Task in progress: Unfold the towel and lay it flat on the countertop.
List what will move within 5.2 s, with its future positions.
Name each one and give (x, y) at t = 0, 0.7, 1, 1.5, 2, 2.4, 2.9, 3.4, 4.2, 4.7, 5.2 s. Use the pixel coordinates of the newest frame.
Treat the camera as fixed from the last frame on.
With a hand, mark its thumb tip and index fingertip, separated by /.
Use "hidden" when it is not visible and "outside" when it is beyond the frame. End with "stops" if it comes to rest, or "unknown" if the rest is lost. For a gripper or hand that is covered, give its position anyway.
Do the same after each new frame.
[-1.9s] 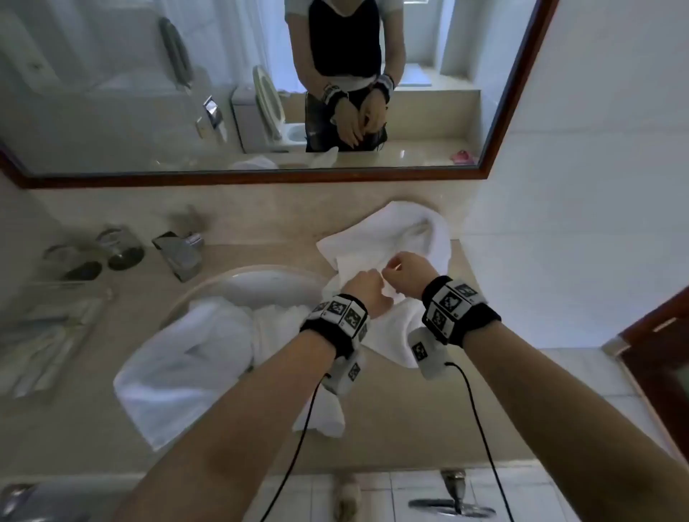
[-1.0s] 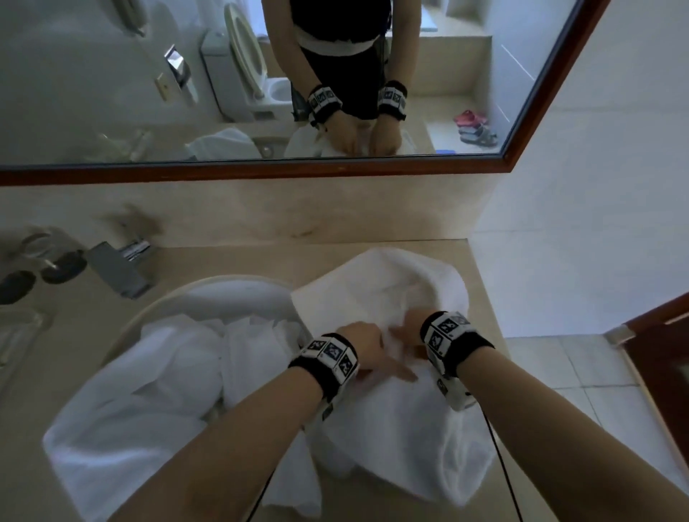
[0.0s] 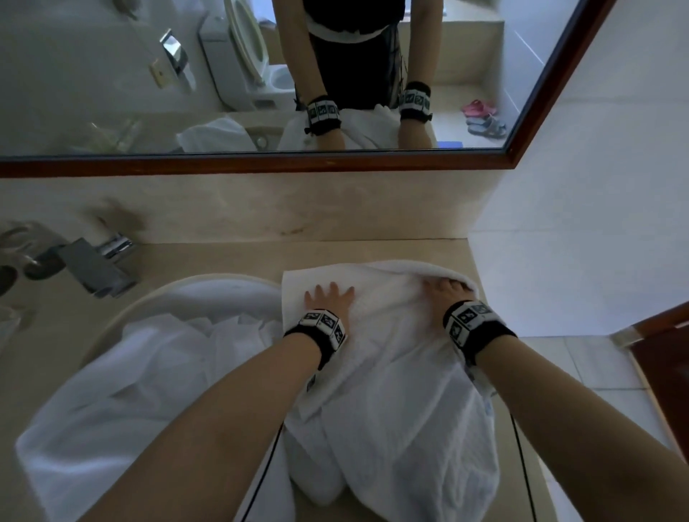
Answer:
white textured towel: (393, 382) (385, 387) (381, 389) (382, 395) (395, 399) (398, 363) (389, 362) (385, 365) (383, 366) (383, 371) (395, 400)
left hand: (346, 331)/(350, 287) (359, 337)/(362, 290) (374, 334)/(356, 316) (379, 349)/(366, 326) (340, 329)/(319, 328) (360, 277)/(325, 265) (322, 270)/(310, 276) (314, 314)/(306, 319) (331, 323)/(281, 299) (350, 463)/(339, 432) (393, 482)/(379, 466)
right hand: (426, 311)/(427, 276) (409, 343)/(416, 324) (409, 336)/(412, 331) (376, 355)/(381, 315) (412, 353)/(419, 320) (399, 319)/(419, 297) (399, 318)/(422, 295) (399, 317)/(424, 294) (342, 358)/(381, 303) (343, 362)/(357, 297) (353, 362)/(374, 312)

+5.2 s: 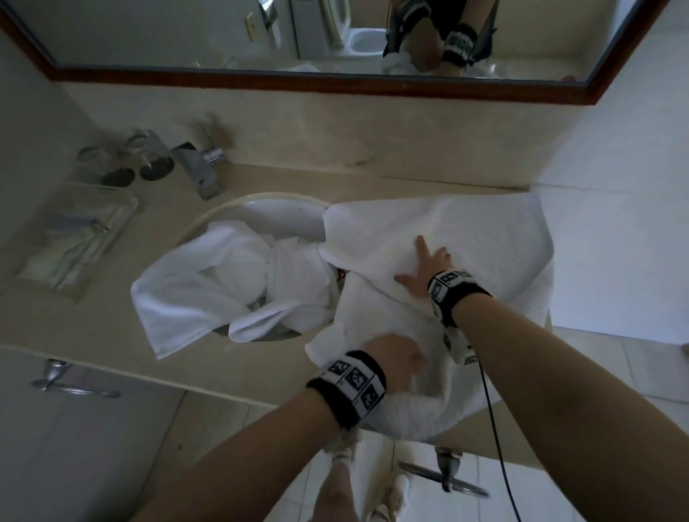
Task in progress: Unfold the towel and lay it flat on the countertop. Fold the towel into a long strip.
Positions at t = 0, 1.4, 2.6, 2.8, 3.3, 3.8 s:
white textured towel: (431, 307) (421, 339) (425, 296) (423, 297) (424, 303) (384, 289)
left hand: (418, 367)/(407, 358) (413, 345)/(393, 304) (428, 275)/(438, 219) (430, 274)/(439, 218) (442, 303)/(440, 242) (372, 245)/(368, 250)
right hand: (396, 277)/(422, 239) (415, 281)/(446, 261) (453, 237)/(488, 223) (502, 248)/(530, 235) (530, 278)/(531, 282) (386, 221)/(387, 225)

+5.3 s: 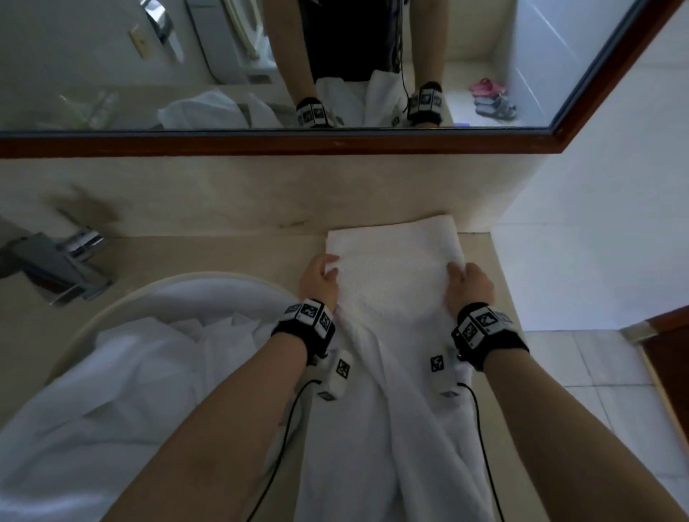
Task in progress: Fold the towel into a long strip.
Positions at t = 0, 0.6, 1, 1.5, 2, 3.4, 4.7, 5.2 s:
white textured towel: (393, 366) (396, 380) (399, 416) (402, 459) (393, 473) (400, 515) (400, 378) (402, 352)
left hand: (334, 268)/(336, 257) (351, 306)/(328, 284) (392, 390)/(375, 391) (419, 478)/(408, 448) (375, 468)/(373, 465) outside (395, 319)/(384, 275) (369, 261)/(368, 248)
right hand: (454, 262)/(460, 279) (457, 297)/(471, 278) (406, 402)/(426, 358) (413, 441)/(426, 372) (443, 481)/(437, 461) outside (425, 302)/(445, 272) (431, 266)/(442, 241)

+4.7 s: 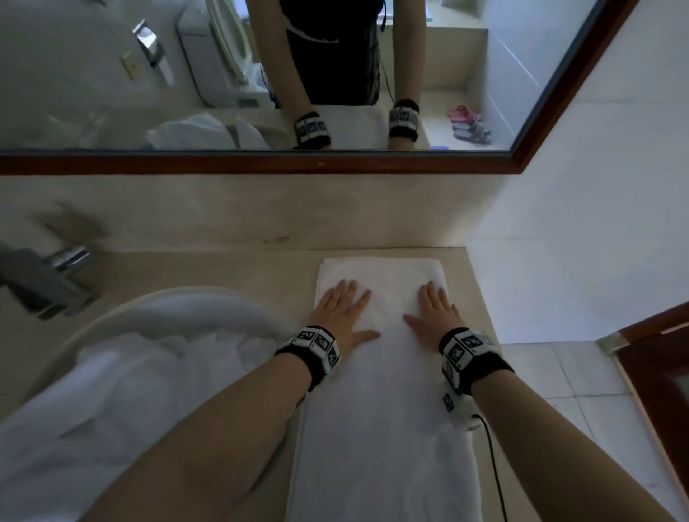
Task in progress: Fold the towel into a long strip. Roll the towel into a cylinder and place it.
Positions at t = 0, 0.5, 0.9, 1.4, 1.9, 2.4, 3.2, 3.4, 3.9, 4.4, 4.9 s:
white textured towel: (383, 387) (385, 362) (386, 375) (385, 387) (386, 406) (387, 416) (386, 417) (391, 413) (391, 416) (393, 423) (393, 416)
left hand: (377, 330)/(366, 288) (353, 274)/(351, 263) (352, 288)/(353, 284) (354, 293)/(354, 278) (355, 348)/(351, 332) (357, 332)/(356, 315) (353, 337)/(354, 312) (359, 340)/(360, 316) (364, 354)/(361, 316) (379, 376)/(361, 350) (368, 353)/(357, 316)
right hand: (406, 313)/(424, 284) (411, 278)/(421, 255) (422, 283)/(421, 276) (424, 298)/(424, 281) (418, 338)/(419, 303) (425, 332)/(423, 317) (413, 341)/(422, 311) (415, 346)/(426, 327) (423, 357)/(422, 321) (408, 352)/(426, 351) (415, 356)/(419, 318)

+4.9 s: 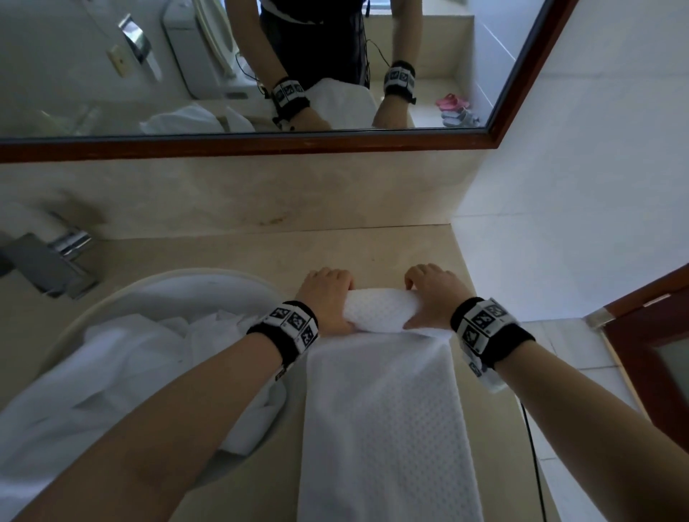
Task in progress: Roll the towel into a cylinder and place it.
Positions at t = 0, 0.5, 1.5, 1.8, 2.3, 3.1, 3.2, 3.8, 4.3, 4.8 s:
white textured towel: (383, 377) (380, 378) (377, 364) (379, 374) (375, 355) (374, 338) (375, 338) (373, 342) (379, 385) (383, 414)
left hand: (360, 321)/(348, 288) (354, 306)/(353, 284) (371, 326)/(357, 296) (370, 375)/(358, 330) (358, 323)/(331, 320) (323, 382)/(315, 375) (312, 387)/(308, 383) (359, 307)/(346, 275) (363, 390)/(355, 344) (392, 479)/(371, 376)
right hand: (403, 322)/(406, 287) (402, 316)/(404, 279) (394, 361)/(403, 301) (387, 385)/(384, 314) (389, 354)/(389, 301) (388, 335)/(394, 289) (388, 336)/(395, 290) (386, 366)/(403, 315) (384, 425)/(407, 370) (381, 460)/(384, 367)

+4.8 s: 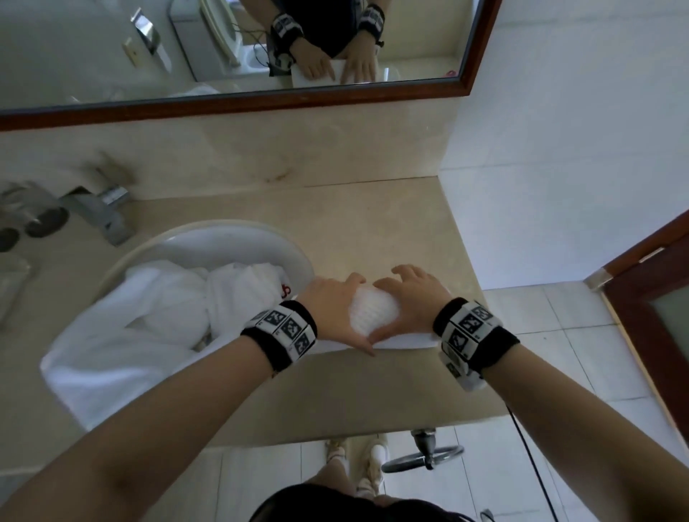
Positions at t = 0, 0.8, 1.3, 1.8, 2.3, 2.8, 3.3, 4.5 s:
white textured towel: (371, 312) (374, 314) (380, 322) (355, 303) (190, 264) outside outside outside
left hand: (377, 353)/(362, 288) (369, 344)/(372, 292) (378, 349)/(374, 315) (352, 337)/(335, 279) (189, 280)/(170, 255) outside outside outside
right hand: (368, 341)/(374, 282) (363, 341)/(386, 301) (366, 345)/(376, 292) (405, 237)/(377, 263) (221, 185)/(191, 211) outside outside outside/(16, 259)

